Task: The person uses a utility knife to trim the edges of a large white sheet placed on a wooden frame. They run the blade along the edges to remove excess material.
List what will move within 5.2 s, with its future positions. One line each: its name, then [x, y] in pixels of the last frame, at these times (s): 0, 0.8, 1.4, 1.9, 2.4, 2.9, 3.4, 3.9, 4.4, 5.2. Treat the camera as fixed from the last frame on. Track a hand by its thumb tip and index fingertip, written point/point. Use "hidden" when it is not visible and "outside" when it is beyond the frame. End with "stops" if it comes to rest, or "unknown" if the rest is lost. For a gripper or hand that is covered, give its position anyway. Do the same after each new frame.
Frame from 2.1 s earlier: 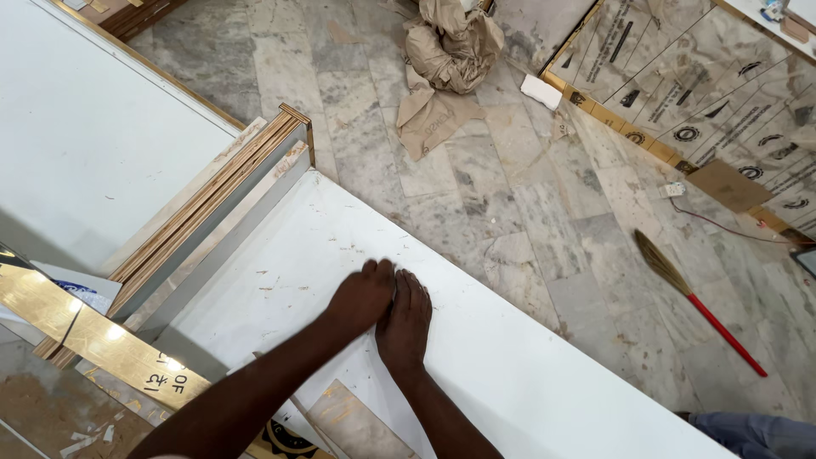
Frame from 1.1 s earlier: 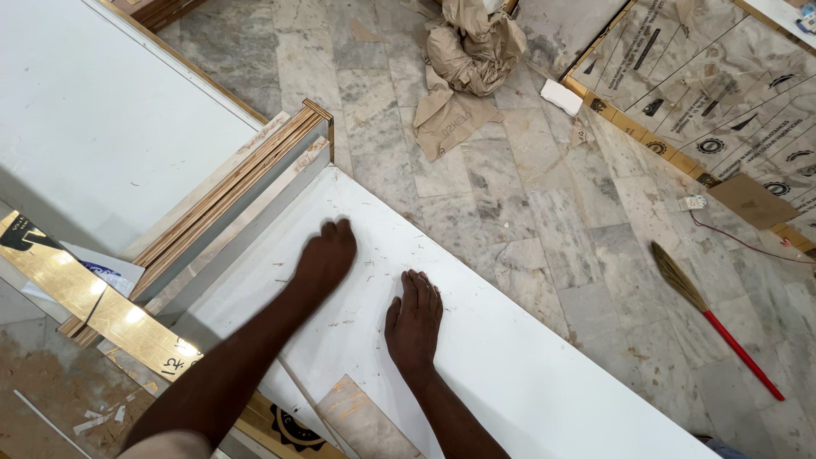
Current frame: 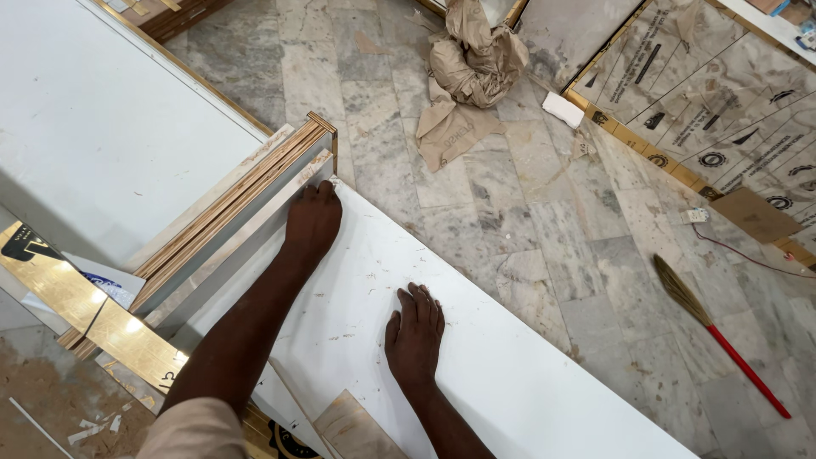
small metal utility knife blade: hidden hidden [391, 257] [403, 288] [474, 312] [499, 340] [572, 377] [563, 374] [554, 373] [557, 368]
left hand: [327, 208]/[324, 208] [365, 239]/[363, 235] [376, 275]/[376, 268] [387, 307]/[397, 290] [462, 324]/[458, 318] [492, 356]/[493, 344] [559, 389]/[555, 383] [559, 376]/[556, 367] [547, 377]/[545, 369] [551, 377]/[546, 369]
right hand: [397, 314]/[403, 293] [397, 317]/[404, 295] [403, 312]/[413, 288] [425, 367]/[435, 341] outside outside/[546, 448] outside stops

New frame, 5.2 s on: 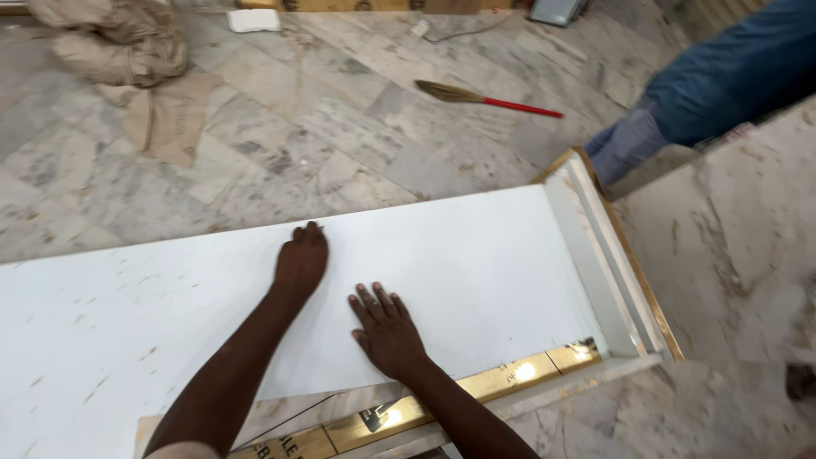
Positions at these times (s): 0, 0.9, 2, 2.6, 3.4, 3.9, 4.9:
small metal utility knife blade: [319, 228] [344, 239] [474, 297] [686, 332] [635, 326] [618, 298] [584, 288]
left hand: [320, 238]/[314, 236] [337, 247]/[333, 242] [471, 308]/[468, 310] [681, 341]/[665, 341] [576, 277]/[578, 249] [580, 309]/[589, 283] [563, 254]/[563, 237]
right hand: [357, 331]/[355, 295] [356, 325]/[355, 287] [481, 319]/[483, 304] [693, 347]/[703, 329] [643, 335]/[642, 327] [620, 310]/[621, 302] [587, 304]/[590, 301]

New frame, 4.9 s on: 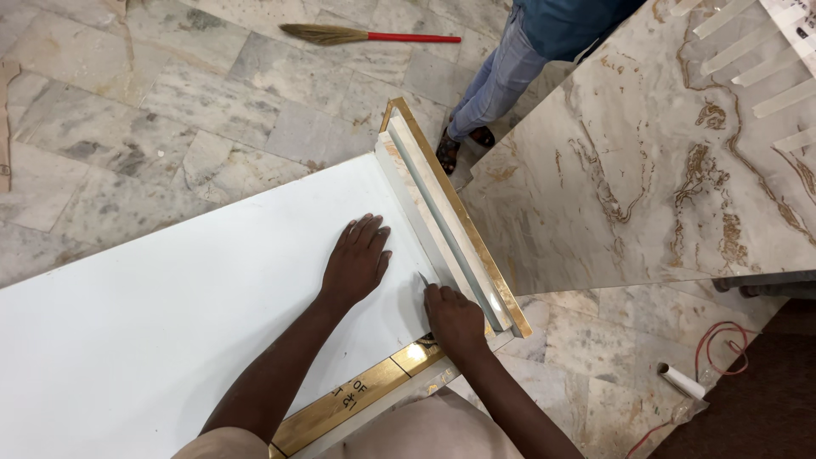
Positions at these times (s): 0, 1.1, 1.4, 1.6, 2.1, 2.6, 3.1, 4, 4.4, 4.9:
small metal utility knife blade: [425, 282] [408, 263] [415, 259] [417, 257] [423, 262] [422, 256] [423, 255] [422, 255] [418, 250] [418, 249]
left hand: [387, 252]/[385, 230] [406, 269]/[401, 263] [413, 265]/[403, 256] [415, 263]/[404, 252] [412, 281]/[415, 267] [410, 283]/[418, 258] [412, 286]/[419, 258] [412, 287]/[418, 260] [408, 276]/[412, 247] [409, 281]/[412, 251]
right hand: [427, 301]/[433, 295] [417, 295]/[415, 282] [421, 296]/[419, 280] [419, 292]/[419, 273] [430, 297]/[430, 290] [425, 286]/[425, 270] [426, 286]/[426, 270] [425, 288]/[425, 265] [421, 277]/[420, 254] [422, 280]/[421, 261]

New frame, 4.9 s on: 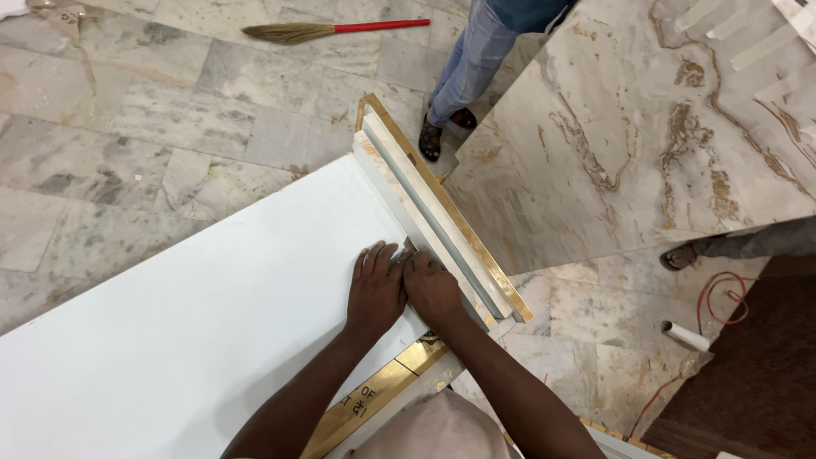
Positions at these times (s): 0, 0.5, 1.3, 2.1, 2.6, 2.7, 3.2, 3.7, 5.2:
small metal utility knife blade: [409, 246] [401, 234] [408, 237] [433, 268] [425, 264] [426, 259] [400, 232] [409, 243] [399, 237]
left hand: [404, 280]/[403, 250] [399, 269]/[397, 234] [398, 255]/[399, 229] [415, 291]/[418, 260] [408, 282]/[411, 259] [407, 278]/[409, 255] [407, 262]/[400, 230] [415, 272]/[412, 239] [395, 257]/[397, 233]
right hand: [417, 276]/[413, 258] [412, 261]/[408, 244] [419, 259]/[417, 254] [445, 295]/[440, 274] [438, 286]/[435, 278] [439, 282]/[437, 274] [407, 245]/[410, 234] [419, 263]/[419, 247] [400, 266]/[401, 254]

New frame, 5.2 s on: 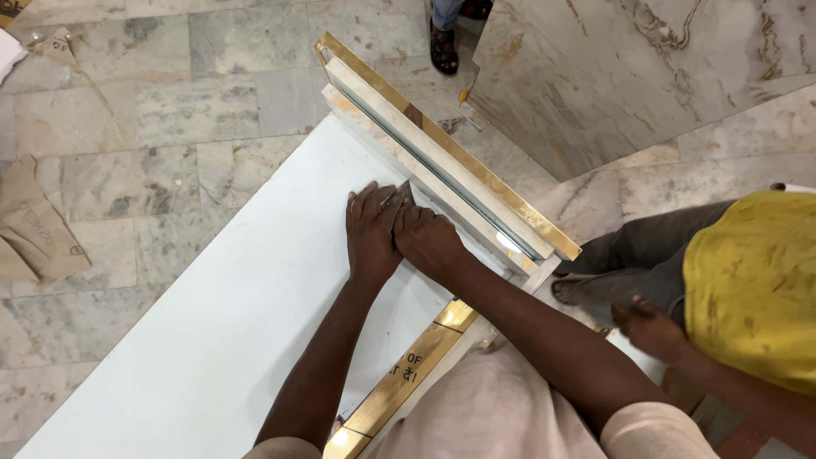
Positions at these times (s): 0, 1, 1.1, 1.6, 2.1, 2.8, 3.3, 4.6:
small metal utility knife blade: [405, 195] [425, 212] [426, 211] [434, 217] [446, 228] [406, 186] [436, 217] [417, 199]
left hand: [405, 220]/[400, 194] [427, 240]/[421, 210] [428, 240]/[423, 210] [433, 245]/[431, 217] [439, 256]/[442, 224] [393, 208]/[396, 183] [420, 239]/[429, 214] [412, 237]/[411, 217]
right hand: [415, 226]/[413, 214] [435, 245]/[433, 232] [438, 246]/[435, 231] [448, 251]/[442, 233] [457, 258]/[453, 236] [428, 214]/[417, 192] [458, 243]/[447, 222] [425, 223]/[422, 212]

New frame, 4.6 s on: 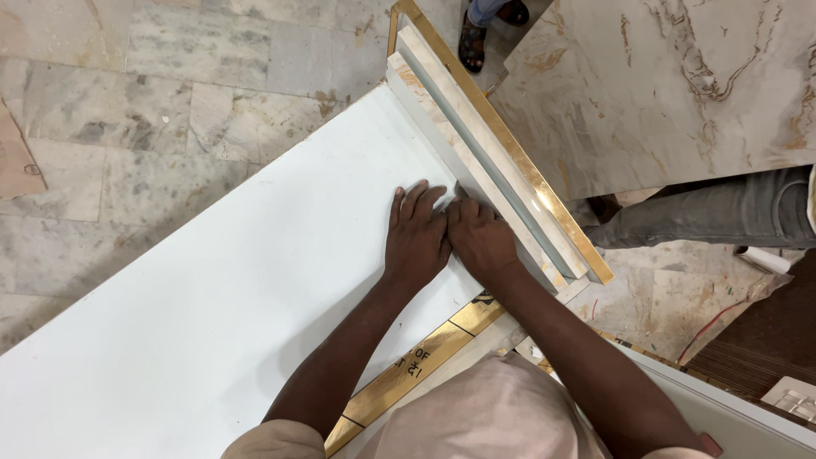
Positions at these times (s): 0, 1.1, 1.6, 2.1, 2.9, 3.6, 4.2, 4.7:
small metal utility knife blade: [459, 193] [491, 239] [489, 242] [499, 261] [505, 257] [504, 247] [503, 240] [507, 235]
left hand: [447, 230]/[450, 210] [458, 209]/[462, 190] [469, 221]/[472, 204] [469, 221]/[470, 198] [470, 218]/[466, 211] [461, 193]/[457, 185] [479, 274]/[465, 233] [363, 141]/[306, 108]
right hand: [462, 219]/[462, 207] [501, 254]/[508, 249] [503, 257]/[508, 248] [514, 270]/[515, 265] [520, 267]/[517, 261] [518, 260]/[518, 254] [519, 255]/[518, 248] [519, 251]/[521, 246]

